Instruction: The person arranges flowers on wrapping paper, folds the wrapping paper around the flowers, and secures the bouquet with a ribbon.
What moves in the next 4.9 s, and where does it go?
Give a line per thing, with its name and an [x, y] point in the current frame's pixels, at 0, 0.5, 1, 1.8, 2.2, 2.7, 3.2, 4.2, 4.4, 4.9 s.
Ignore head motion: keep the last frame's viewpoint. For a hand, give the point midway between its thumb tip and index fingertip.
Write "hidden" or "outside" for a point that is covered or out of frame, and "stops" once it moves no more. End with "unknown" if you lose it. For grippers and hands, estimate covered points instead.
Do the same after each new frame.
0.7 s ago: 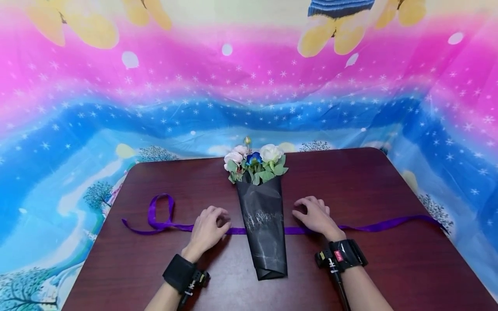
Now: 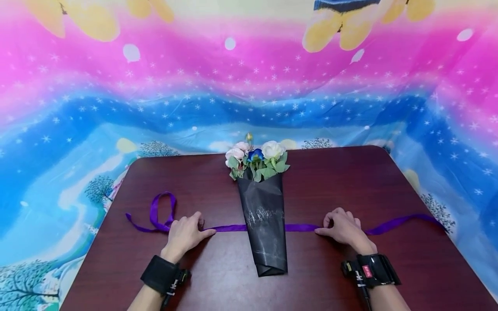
purple satin ribbon: [265, 228] [265, 228] [266, 220] [269, 220] [268, 223] [270, 231] [271, 232] [276, 216] [269, 216] [269, 210]
left hand: [208, 231] [201, 229] [205, 215] [202, 202] [208, 196] [218, 190] [229, 185] [258, 181] [263, 182] [270, 183]
right hand: [321, 231] [324, 224] [326, 213] [328, 203] [323, 198] [316, 197] [305, 190] [276, 190] [269, 189] [266, 186]

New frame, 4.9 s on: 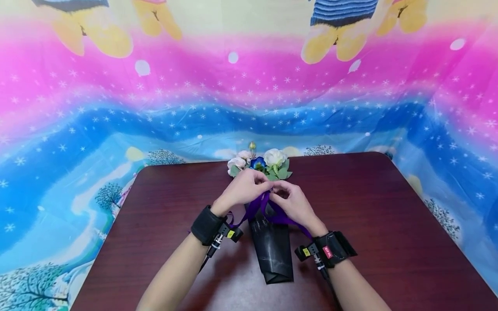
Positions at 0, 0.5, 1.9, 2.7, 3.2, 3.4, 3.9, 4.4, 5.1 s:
purple satin ribbon: [265, 200] [264, 201] [267, 198] [268, 199] [265, 200] [260, 199] [258, 192] [255, 199] [253, 198]
left hand: [272, 187] [274, 186] [231, 181] [264, 212] [258, 212] [238, 211] [184, 198] [199, 206] [273, 224]
right hand: [268, 190] [268, 192] [276, 194] [274, 196] [276, 197] [277, 197] [276, 198] [273, 199] [270, 199]

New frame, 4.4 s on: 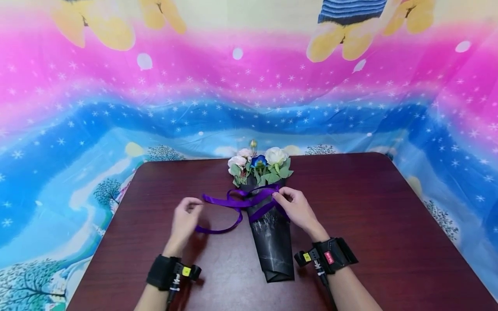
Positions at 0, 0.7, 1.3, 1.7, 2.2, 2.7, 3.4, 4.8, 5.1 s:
purple satin ribbon: [258, 198] [256, 198] [257, 198] [257, 199] [256, 202] [261, 206] [264, 201] [265, 207] [264, 208]
left hand: [201, 204] [275, 223] [271, 216] [269, 215] [263, 209] [264, 221] [240, 204] [215, 208] [212, 203]
right hand: [276, 198] [274, 199] [276, 198] [277, 198] [273, 205] [275, 204] [286, 193] [338, 187] [352, 194]

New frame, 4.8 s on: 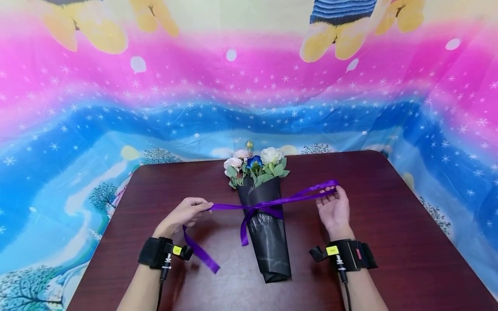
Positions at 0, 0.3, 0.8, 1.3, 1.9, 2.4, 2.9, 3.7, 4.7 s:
purple satin ribbon: [261, 206] [261, 207] [263, 209] [263, 211] [262, 213] stops
left hand: [212, 209] [209, 204] [204, 200] [193, 207] [183, 212] [178, 215] [177, 212] [193, 210] [230, 215]
right hand: [334, 185] [348, 191] [365, 199] [384, 202] [400, 203] [401, 206] [393, 204] [385, 199] [318, 203]

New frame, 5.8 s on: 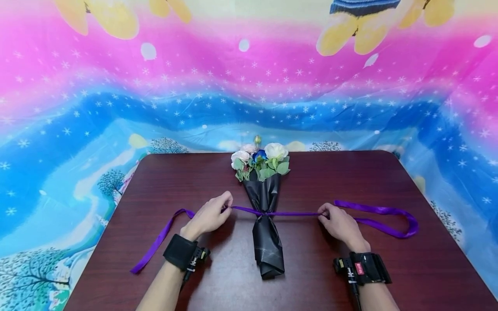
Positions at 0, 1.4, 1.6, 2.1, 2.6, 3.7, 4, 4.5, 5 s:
left hand: [230, 209] [219, 205] [216, 202] [220, 186] [221, 180] [245, 186] [248, 184] [259, 190] [262, 194]
right hand: [320, 216] [331, 208] [330, 209] [330, 211] [334, 212] [334, 209] [325, 202] [318, 187] [308, 161]

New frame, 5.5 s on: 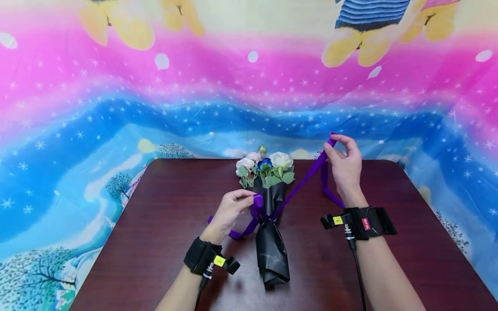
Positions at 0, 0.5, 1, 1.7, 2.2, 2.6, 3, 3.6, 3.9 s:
left hand: [257, 198] [262, 207] [261, 204] [263, 203] [268, 202] [270, 205] [257, 199] [249, 196] [244, 193]
right hand: [328, 140] [276, 161] [260, 176] [269, 194] [271, 211] [268, 217] [272, 218] [275, 223] [275, 222]

